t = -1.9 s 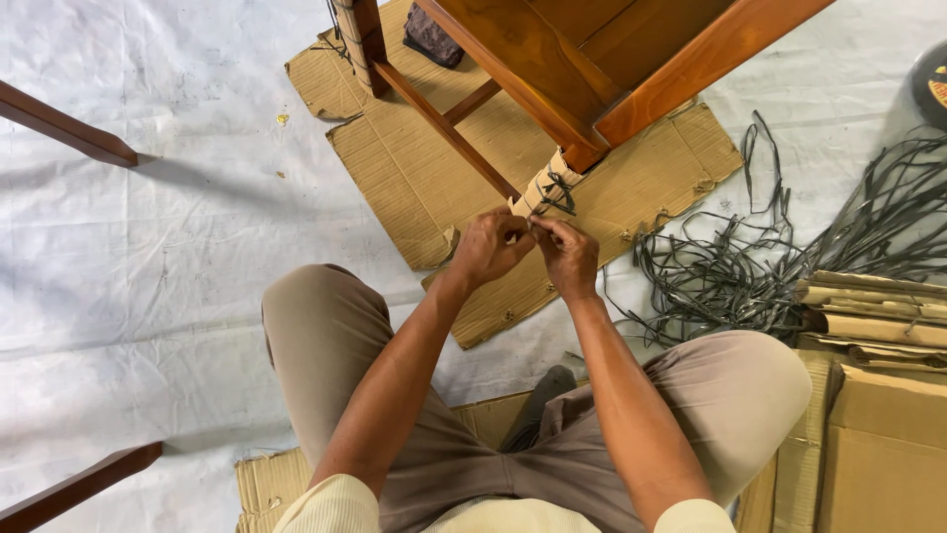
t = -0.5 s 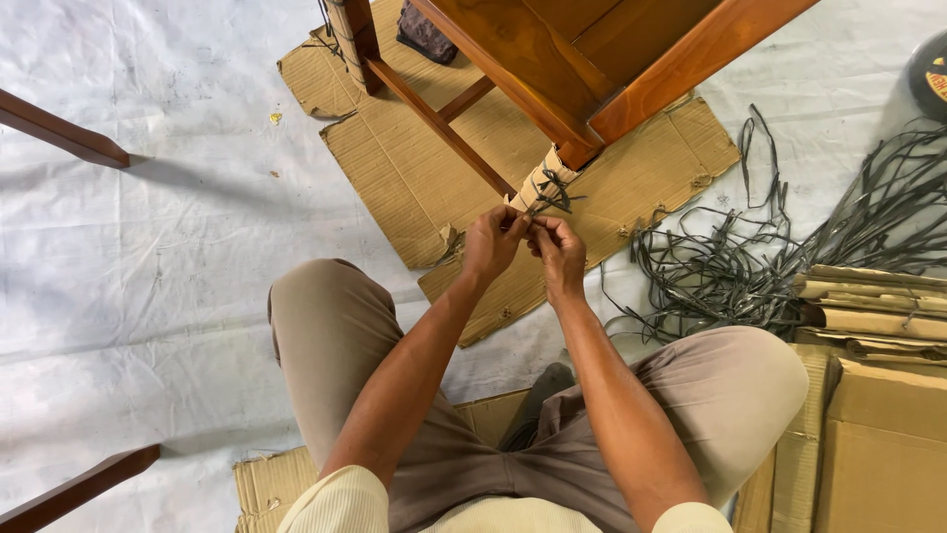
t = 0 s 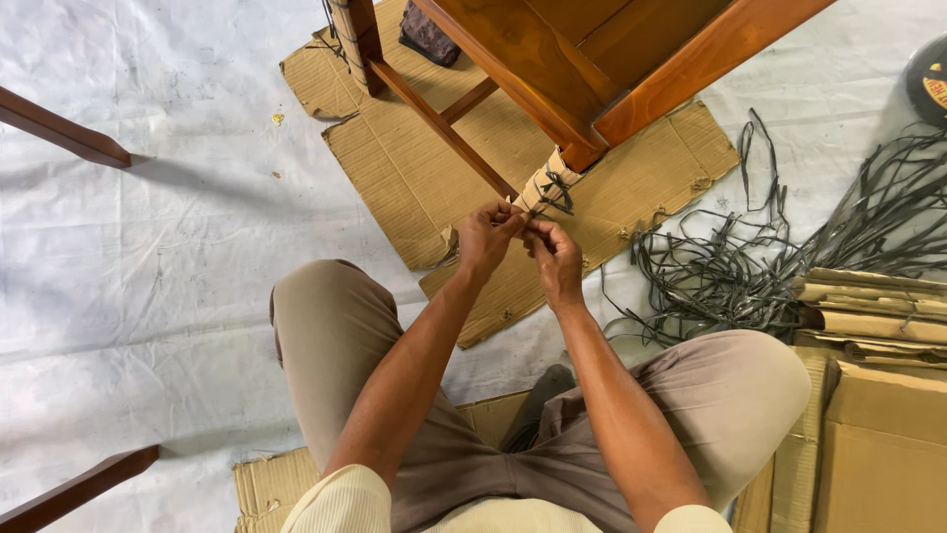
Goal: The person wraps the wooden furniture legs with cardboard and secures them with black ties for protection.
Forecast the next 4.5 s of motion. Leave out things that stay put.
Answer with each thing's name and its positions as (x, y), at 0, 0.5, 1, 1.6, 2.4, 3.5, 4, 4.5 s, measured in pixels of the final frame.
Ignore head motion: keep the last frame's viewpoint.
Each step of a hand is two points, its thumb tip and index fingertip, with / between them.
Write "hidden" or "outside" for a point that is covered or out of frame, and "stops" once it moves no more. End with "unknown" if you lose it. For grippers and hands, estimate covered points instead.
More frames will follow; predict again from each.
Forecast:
black tie strip: hidden hidden hidden hidden hidden (581, 255) (541, 260) (515, 249)
left hand: (523, 216)/(523, 219) (524, 202)/(524, 204) (526, 206)/(528, 205) (529, 211)/(531, 208) (555, 265)/(552, 257) (562, 273)/(562, 260) (534, 260)/(528, 259) (490, 240)/(486, 239)
right hand: (529, 232)/(524, 224) (537, 231)/(540, 238) (528, 236)/(532, 244) (521, 244)/(524, 252) (579, 274)/(585, 268) (591, 269)/(595, 262) (554, 269)/(556, 271) (539, 259)/(544, 269)

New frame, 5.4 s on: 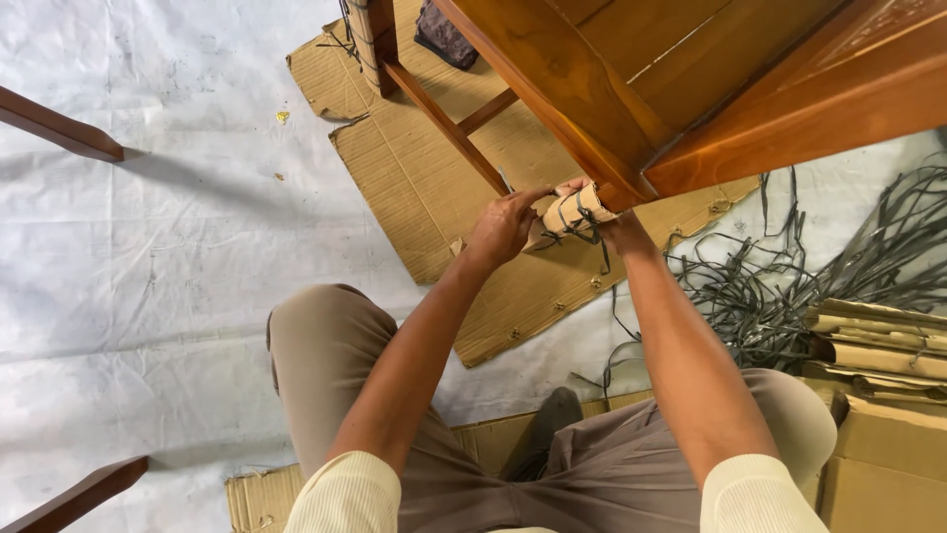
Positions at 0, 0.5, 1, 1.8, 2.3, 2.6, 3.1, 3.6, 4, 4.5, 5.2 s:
black tie strip: (545, 198) (534, 220) (555, 237) (535, 257) (531, 266) (535, 264) (535, 255) (531, 256) (528, 257) (531, 258) (534, 243)
left hand: (535, 212)/(553, 185) (524, 221)/(521, 226) (526, 233)/(524, 237) (531, 257)/(528, 267) (531, 268)/(526, 269) (535, 270)/(533, 266) (534, 277)/(533, 270) (527, 272)/(529, 269) (520, 274)/(523, 266) (518, 268)/(519, 266) (527, 240)/(529, 250)
right hand: (585, 189)/(569, 189) (574, 221)/(573, 224) (555, 258)/(551, 258) (526, 283)/(526, 287) (547, 275)/(548, 270) (537, 260)/(542, 256) (542, 260)/(546, 261) (538, 261)/(537, 254) (541, 262)/(534, 254) (542, 263)/(543, 254) (540, 250)/(542, 251)

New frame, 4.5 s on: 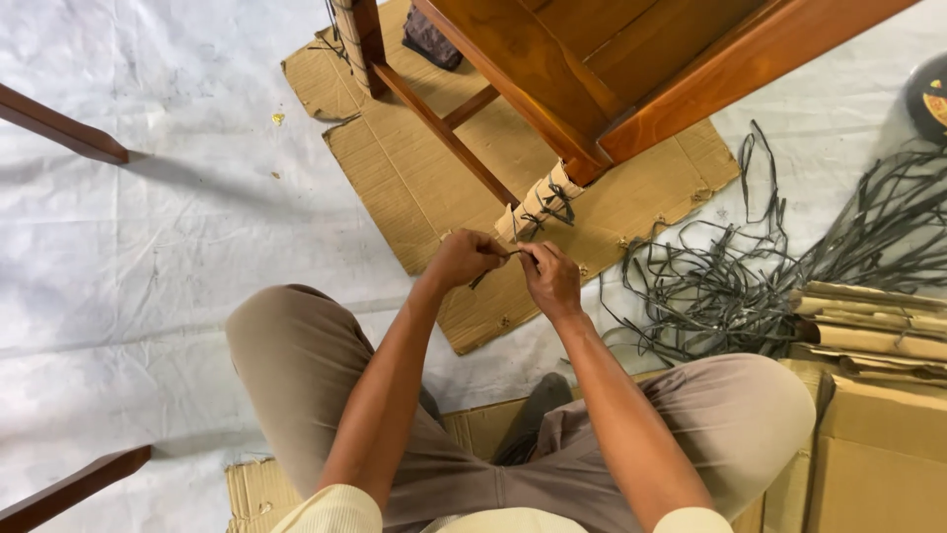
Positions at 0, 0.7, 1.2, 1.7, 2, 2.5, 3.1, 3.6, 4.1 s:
black tie strip: (511, 250) (515, 237) (515, 237) (521, 230) (518, 232) stops
left hand: (499, 261)/(500, 259) (509, 234)/(511, 243) (501, 247)/(511, 234) (504, 247)/(499, 249) (496, 242)/(488, 252) (495, 238)/(488, 248) (524, 258)/(519, 259) (515, 233)/(511, 240) (510, 230)/(512, 238)
right hand: (520, 253)/(521, 245) (520, 243)/(522, 244) (520, 249)/(519, 242) (541, 237)/(548, 236) (551, 235)/(557, 233) (543, 247)/(543, 238) (522, 252)/(520, 237) (515, 246)/(521, 245) (522, 243)/(517, 243)

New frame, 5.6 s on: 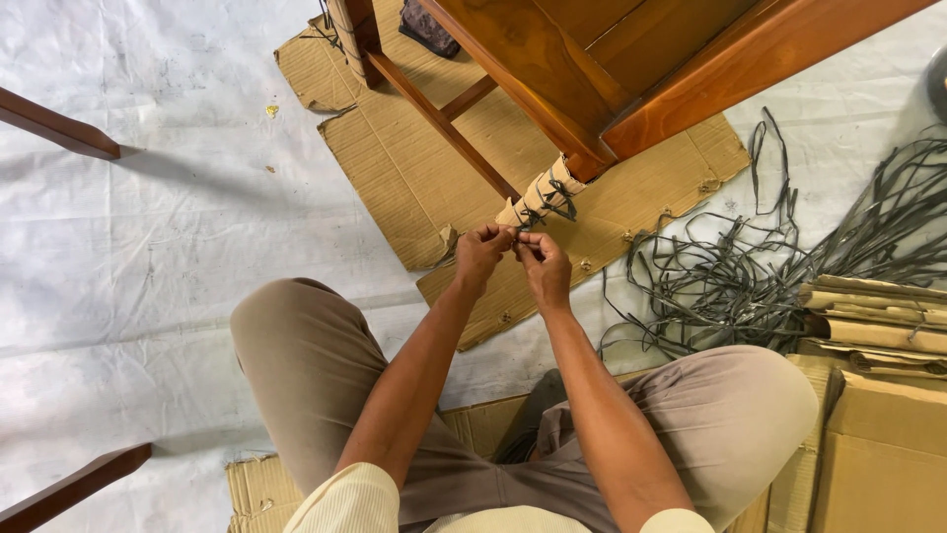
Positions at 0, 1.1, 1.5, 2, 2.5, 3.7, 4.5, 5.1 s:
black tie strip: hidden hidden hidden hidden hidden (550, 263) (482, 260) (472, 264)
left hand: (512, 229)/(512, 233) (522, 222)/(518, 225) (520, 226)/(523, 222) (530, 255)/(536, 237) (570, 279)/(570, 265) (557, 266)/(550, 269) (466, 235)/(475, 248) (446, 230)/(461, 237)
right hand: (518, 242)/(519, 236) (520, 245)/(521, 250) (521, 255)/(522, 255) (537, 284)/(536, 284) (576, 293)/(575, 293) (558, 287)/(556, 275) (493, 276)/(500, 278) (486, 273)/(491, 285)

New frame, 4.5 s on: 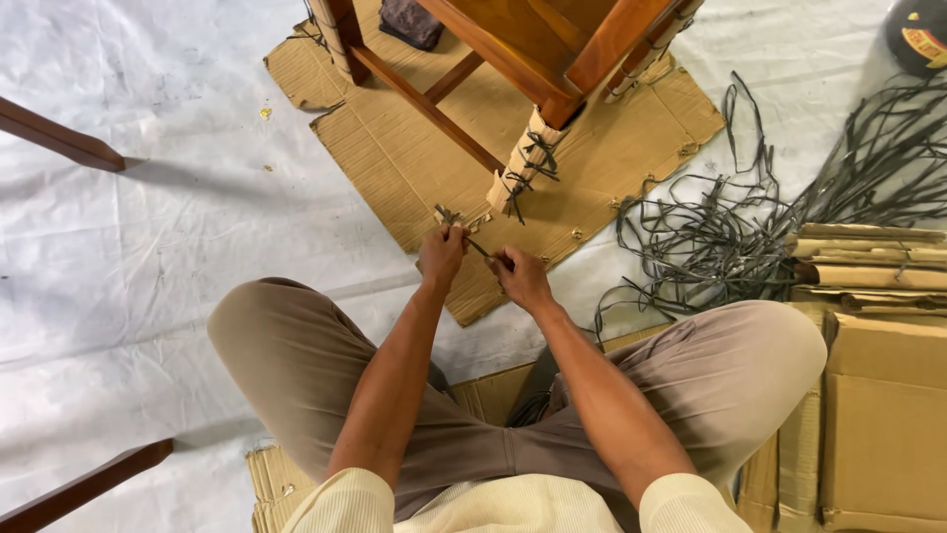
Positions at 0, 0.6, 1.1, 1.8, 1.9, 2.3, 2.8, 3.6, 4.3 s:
black tie strip: (475, 246) (466, 250) (464, 263) (463, 267) (462, 268) (465, 260) (456, 272) (577, 218) (514, 202)
left hand: (459, 223)/(468, 236) (439, 220)/(454, 226) (440, 219)/(454, 229) (434, 213)/(447, 227) (433, 212)/(447, 227) (440, 214)/(455, 227) (436, 210)/(451, 224) (510, 212)/(503, 187) (502, 213)/(502, 175)
right hand: (486, 260)/(493, 261) (480, 257)/(486, 269) (471, 268)/(471, 267) (467, 278)/(469, 274) (464, 282)/(466, 277) (478, 263)/(482, 260) (460, 279)/(463, 278) (579, 231)/(580, 227) (555, 178)/(540, 173)

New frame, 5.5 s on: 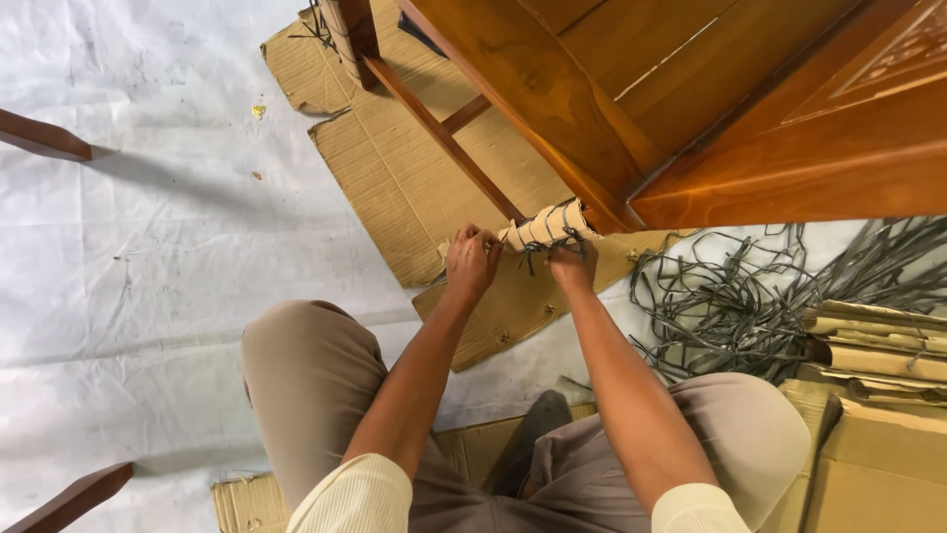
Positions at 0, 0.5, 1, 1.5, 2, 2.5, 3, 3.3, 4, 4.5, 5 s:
black tie strip: (507, 243) (510, 251) (505, 262) (504, 270) (503, 266) (507, 261) (506, 257) (508, 256) (515, 252) (507, 253) (509, 247)
left hand: (501, 246)/(496, 245) (502, 249)/(500, 253) (504, 252)/(499, 259) (509, 264)/(501, 268) (503, 265)/(498, 269) (498, 272)/(496, 264) (502, 256)/(498, 255) (502, 243)/(500, 249) (500, 239)/(513, 248) (500, 256)/(500, 251) (495, 244)/(490, 246)
right hand: (581, 235)/(561, 233) (537, 263)/(539, 262) (517, 276)/(513, 275) (493, 293)/(499, 293) (505, 270)/(509, 267) (509, 262)/(516, 258) (513, 267)/(511, 258) (512, 261)/(513, 258) (516, 250)/(516, 257) (512, 261)/(517, 260) (534, 254)/(537, 250)

